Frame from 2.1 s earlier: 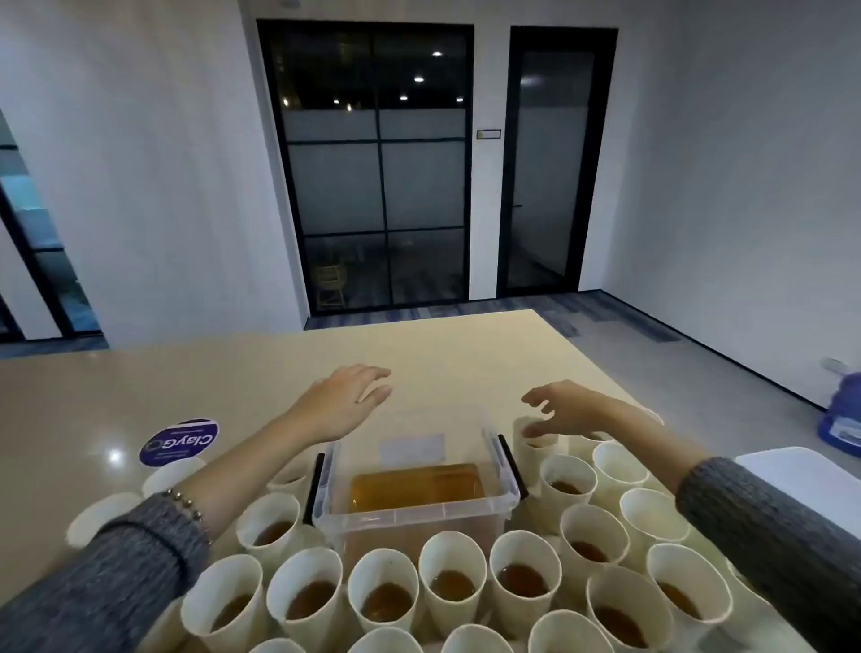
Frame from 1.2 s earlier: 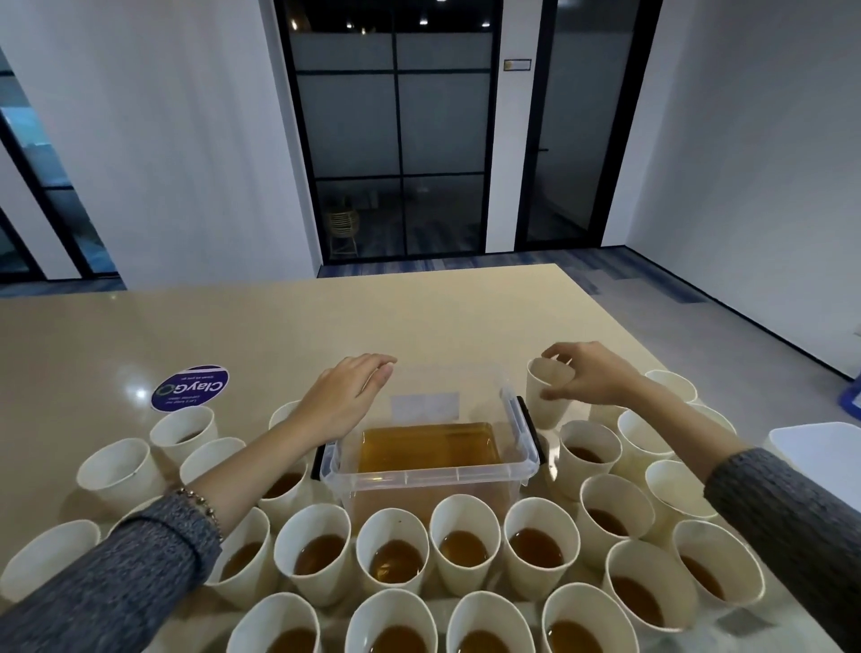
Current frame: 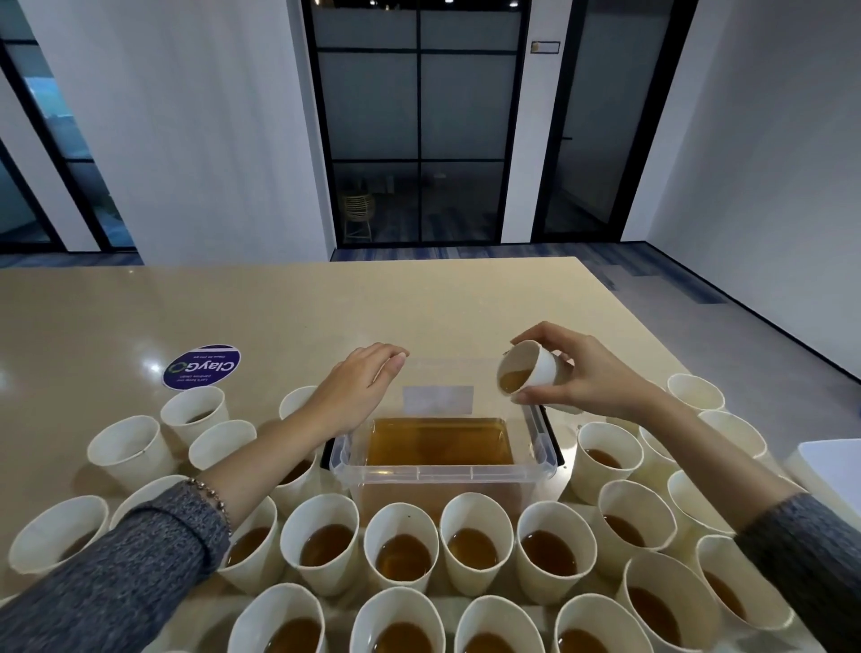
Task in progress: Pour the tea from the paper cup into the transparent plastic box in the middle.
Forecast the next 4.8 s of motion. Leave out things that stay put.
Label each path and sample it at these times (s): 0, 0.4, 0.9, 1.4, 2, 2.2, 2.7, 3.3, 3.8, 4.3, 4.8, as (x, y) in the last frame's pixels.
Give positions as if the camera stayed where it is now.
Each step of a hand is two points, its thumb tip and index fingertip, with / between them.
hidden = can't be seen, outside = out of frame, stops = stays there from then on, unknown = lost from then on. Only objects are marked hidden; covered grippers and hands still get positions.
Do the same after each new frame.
white paper cup: (533, 372) (521, 379) (506, 397) (576, 366) (572, 414) stops
white paper cup: (623, 423) (623, 423) (623, 423) (623, 423) (623, 423) (623, 423) (632, 403) (621, 343) (543, 363) (539, 360) (518, 352)
right hand: (514, 398)/(514, 345) (501, 406)/(493, 345) (500, 428)/(485, 369) (559, 365)/(555, 317) (567, 395)/(569, 352) (609, 408)/(613, 365) (626, 414)/(619, 376) (615, 344)/(603, 305) (531, 354)/(511, 309) (507, 369)/(556, 284) (493, 392)/(509, 330)

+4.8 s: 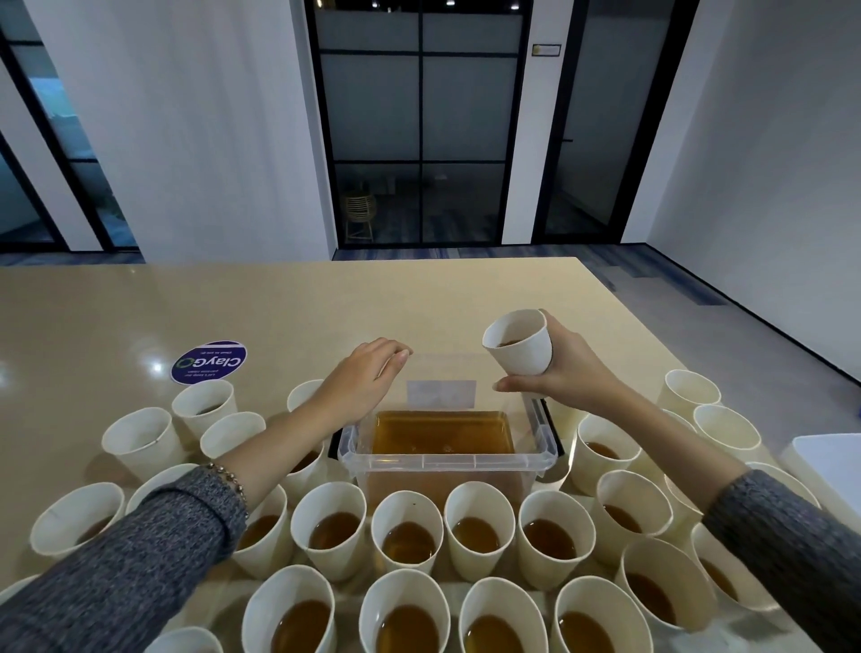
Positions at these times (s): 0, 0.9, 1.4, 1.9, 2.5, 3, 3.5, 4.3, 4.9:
white paper cup: (519, 343) (519, 361) (532, 335) (609, 347) (621, 386) stops
white paper cup: (687, 393) (687, 393) (687, 393) (687, 393) (693, 393) (695, 393) (716, 338) (547, 384) (508, 395)
right hand: (495, 384)/(510, 324) (520, 392)/(502, 328) (520, 370)/(519, 312) (592, 353)/(609, 312) (607, 406)/(608, 352) (655, 408)/(671, 371) (689, 333)/(715, 296) (522, 401)/(514, 327) (494, 419)/(493, 359)

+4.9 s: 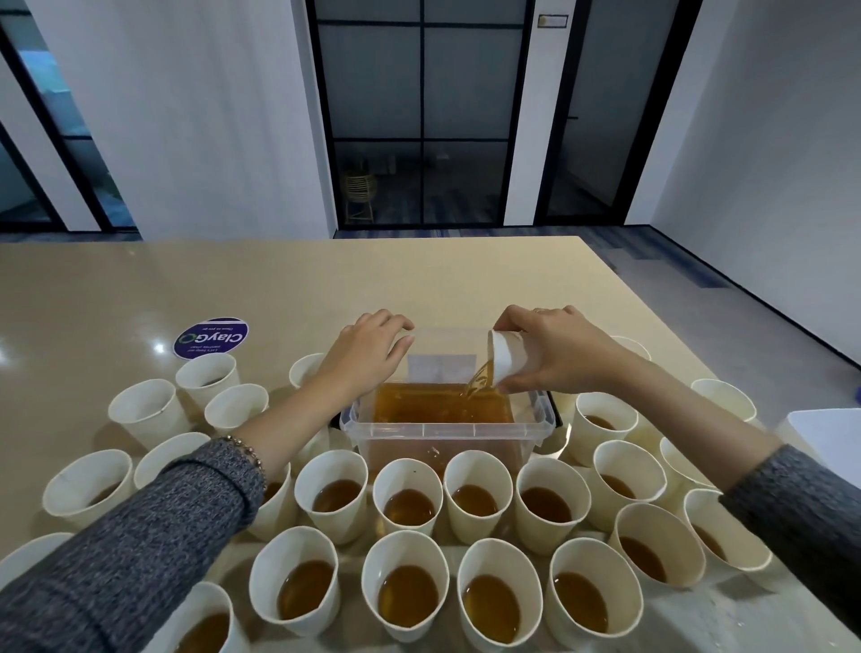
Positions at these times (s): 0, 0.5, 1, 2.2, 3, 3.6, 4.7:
white paper cup: (510, 358) (511, 354) (683, 284) (684, 364) stops
white paper cup: (601, 424) (601, 424) (601, 424) (601, 424) (594, 404) (554, 352) (524, 337)
right hand: (495, 390)/(494, 331) (504, 385)/(496, 323) (667, 287)/(681, 245) (581, 415)/(585, 368) (584, 410)/(599, 378) (548, 346)/(544, 314) (505, 376)/(526, 330)

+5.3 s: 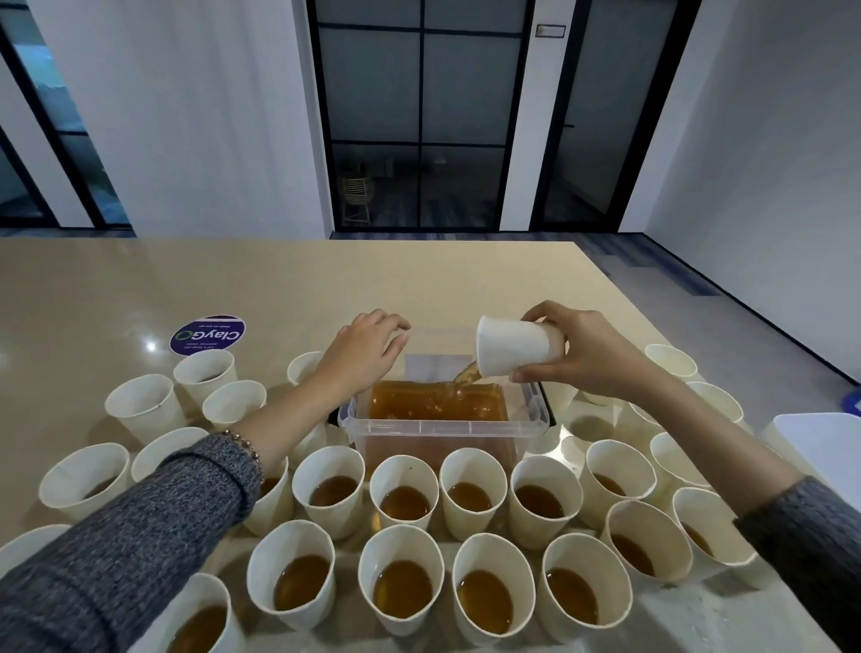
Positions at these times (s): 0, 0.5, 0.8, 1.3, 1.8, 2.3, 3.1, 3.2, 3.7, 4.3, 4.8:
white paper cup: (518, 346) (520, 336) (556, 314) (594, 356) (588, 398) (574, 421) stops
white paper cup: (638, 423) (638, 423) (638, 423) (638, 423) hidden hidden (642, 412) (643, 408) (593, 345) (551, 347) (533, 335)
right hand: (512, 377)/(523, 321) (516, 341)/(527, 307) (557, 318)/(562, 314) (575, 368)/(592, 319) (571, 409)/(586, 358) (557, 431)/(575, 380) (632, 428)/(634, 379) (634, 418)/(638, 373) (594, 339)/(589, 293) (520, 386)/(538, 330) (519, 370)/(534, 315)

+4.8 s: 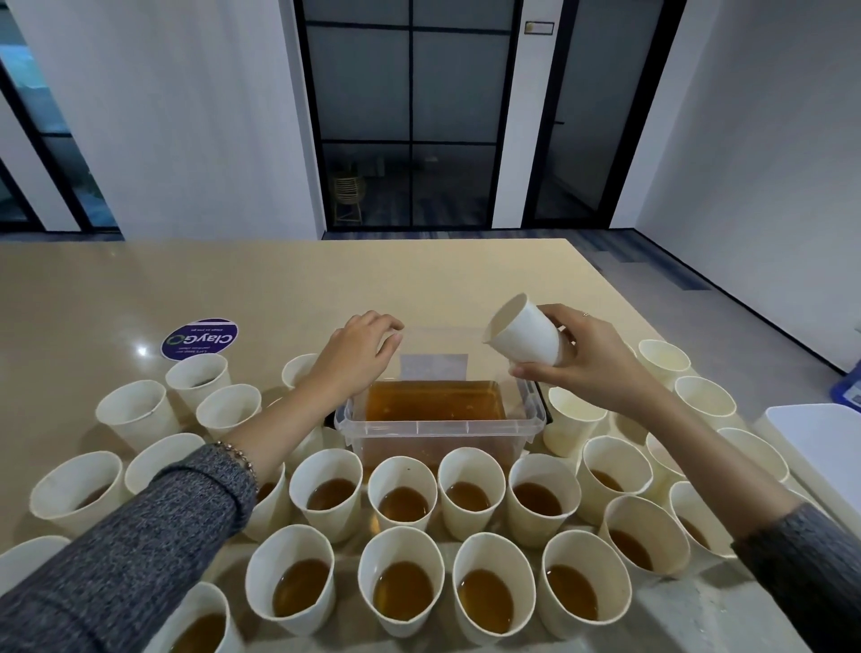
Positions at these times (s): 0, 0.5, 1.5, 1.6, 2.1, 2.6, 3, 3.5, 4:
white paper cup: (526, 334) (524, 351) (569, 354) (596, 351) (653, 372) (624, 398) stops
white paper cup: (704, 403) (704, 403) (704, 403) (704, 403) (698, 404) (694, 405) (692, 405) (722, 358) (585, 339)
right hand: (513, 368)/(527, 313) (516, 382)/(527, 329) (556, 374)/(570, 296) (578, 371)/(601, 316) (636, 383)/(649, 319) (606, 422)/(621, 366) (666, 406)/(699, 371) (705, 369)/(739, 328) (573, 343)/(596, 297)

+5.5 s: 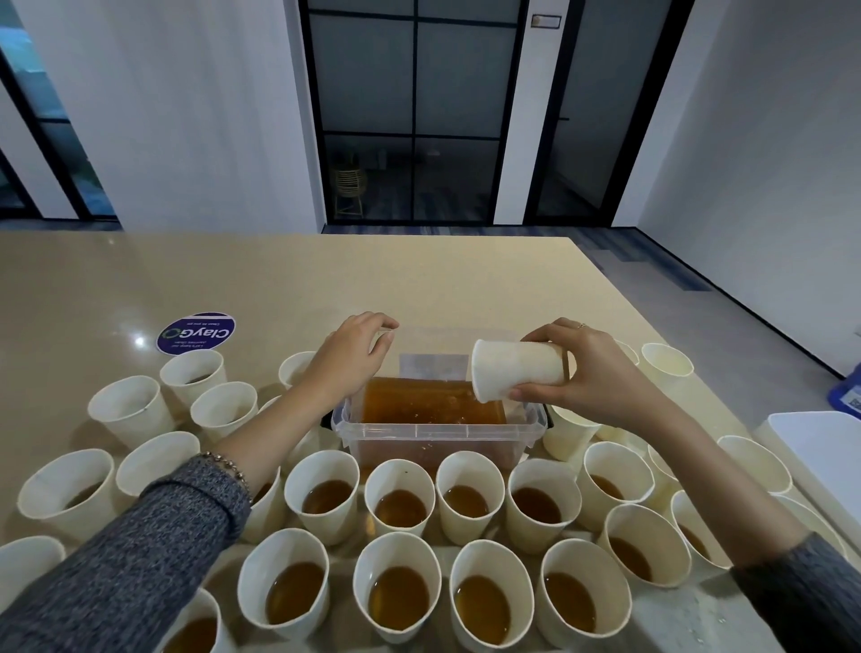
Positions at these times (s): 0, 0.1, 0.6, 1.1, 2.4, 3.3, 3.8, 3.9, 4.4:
white paper cup: (518, 370) (518, 369) (656, 321) (728, 369) (687, 411) stops
white paper cup: (295, 369) (295, 369) (295, 369) (295, 369) (295, 369) (295, 369) (309, 372) (306, 364) (318, 308)
left hand: (390, 331)/(396, 324) (390, 332)/(395, 324) (389, 332)/(395, 324) (389, 332)/(395, 324) (389, 332)/(396, 323) (308, 358)/(304, 349) (315, 381)/(312, 351) (311, 368)/(308, 344) (322, 294)/(311, 259)
right hand: (509, 393)/(518, 341) (511, 389)/(518, 336) (635, 342)/(644, 310) (705, 360)/(734, 345) (663, 425)/(693, 357) (469, 343)/(482, 320) (466, 349)/(479, 325) stops

